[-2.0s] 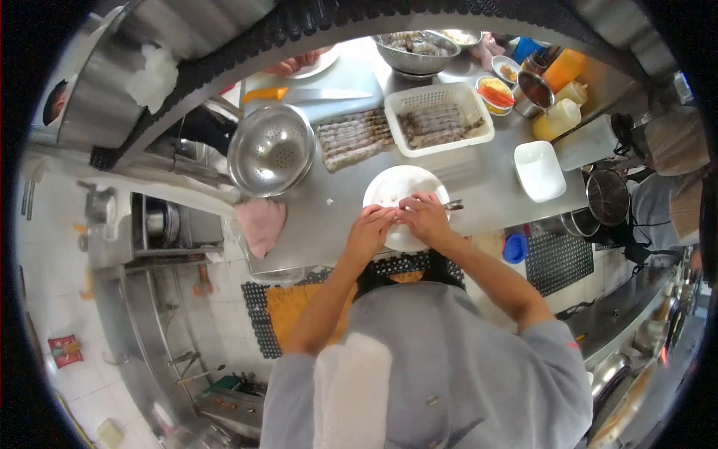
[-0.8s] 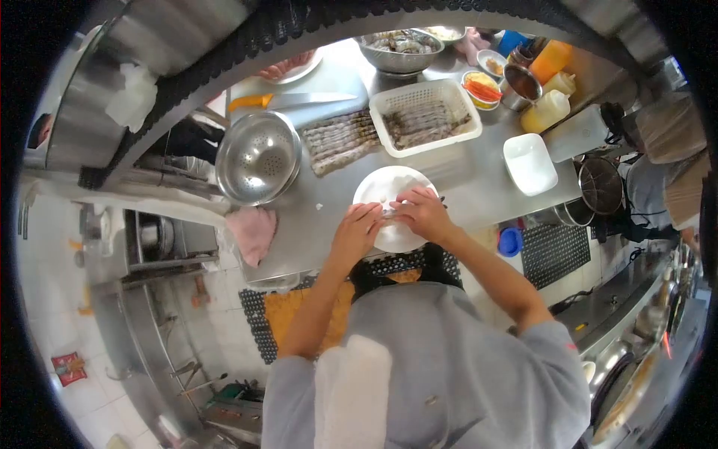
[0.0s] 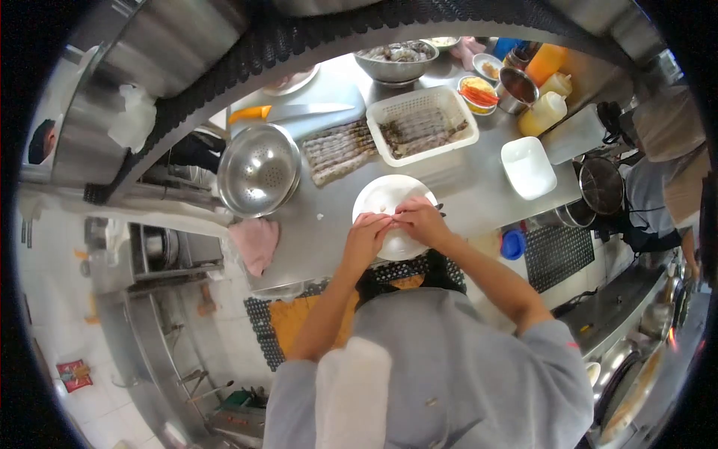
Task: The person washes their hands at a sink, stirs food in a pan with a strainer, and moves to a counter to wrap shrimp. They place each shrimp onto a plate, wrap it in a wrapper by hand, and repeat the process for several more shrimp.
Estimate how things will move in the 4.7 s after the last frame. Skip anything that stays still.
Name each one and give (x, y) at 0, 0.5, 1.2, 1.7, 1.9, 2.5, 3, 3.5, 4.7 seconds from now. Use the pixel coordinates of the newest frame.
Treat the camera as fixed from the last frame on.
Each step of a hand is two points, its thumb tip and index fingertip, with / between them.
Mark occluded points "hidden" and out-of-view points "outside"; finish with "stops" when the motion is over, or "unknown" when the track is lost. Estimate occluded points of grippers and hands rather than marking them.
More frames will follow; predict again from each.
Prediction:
raw peeled shrimp: (395, 220) (396, 220) (396, 218) (400, 217) (405, 215) (411, 213) (386, 224) (392, 223) (393, 221)
left hand: (388, 223)/(390, 215) (392, 223)/(392, 216) (388, 220)/(387, 214) (396, 220)/(396, 215) (399, 218)/(398, 212) (408, 217)/(407, 212) (367, 228)/(363, 220) (380, 230)/(380, 220) (373, 229)/(375, 222)
right hand: (396, 222)/(395, 217) (403, 221)/(401, 215) (406, 221)/(404, 213) (405, 221)/(402, 215) (411, 219)/(409, 211) (418, 216)/(418, 213) (400, 223)/(396, 213) (404, 221)/(401, 213) (382, 226)/(381, 222)

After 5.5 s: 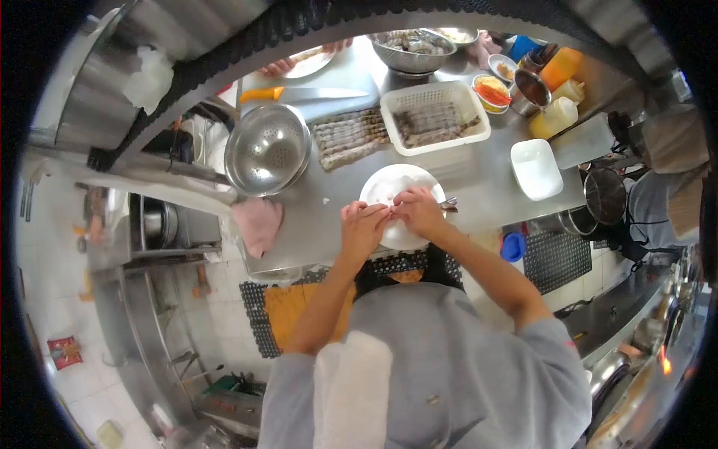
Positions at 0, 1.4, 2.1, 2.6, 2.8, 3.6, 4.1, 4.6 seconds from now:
raw peeled shrimp: (398, 210) (402, 212) (406, 213) (423, 205) (419, 209) (405, 213) (421, 197) (439, 114)
left hand: (389, 216)/(388, 208) (396, 215)/(399, 212) (393, 218)/(395, 212) (425, 217)/(424, 206) (411, 217)/(409, 207) (380, 221)/(378, 214) (391, 204)/(390, 197) (415, 120)/(412, 113)
right hand: (395, 215)/(393, 210) (408, 211)/(405, 208) (416, 211)/(415, 205) (429, 211)/(429, 205) (430, 209)/(430, 206) (430, 208)/(431, 205) (451, 194)/(452, 190) (469, 112)/(468, 108)

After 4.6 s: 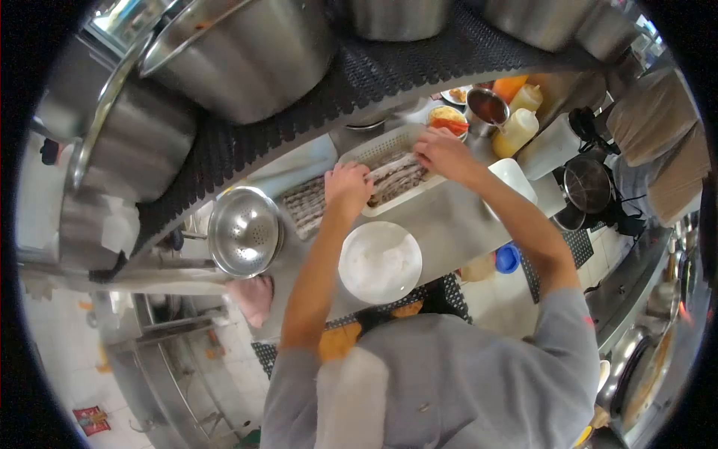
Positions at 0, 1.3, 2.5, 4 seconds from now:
left hand: (371, 180)/(367, 173) (369, 205)/(366, 193) (327, 279)/(318, 264) (363, 267)/(356, 255)
right hand: (421, 157)/(420, 153) (385, 110)/(390, 95) (358, 95)/(361, 88) (392, 255)/(388, 249)

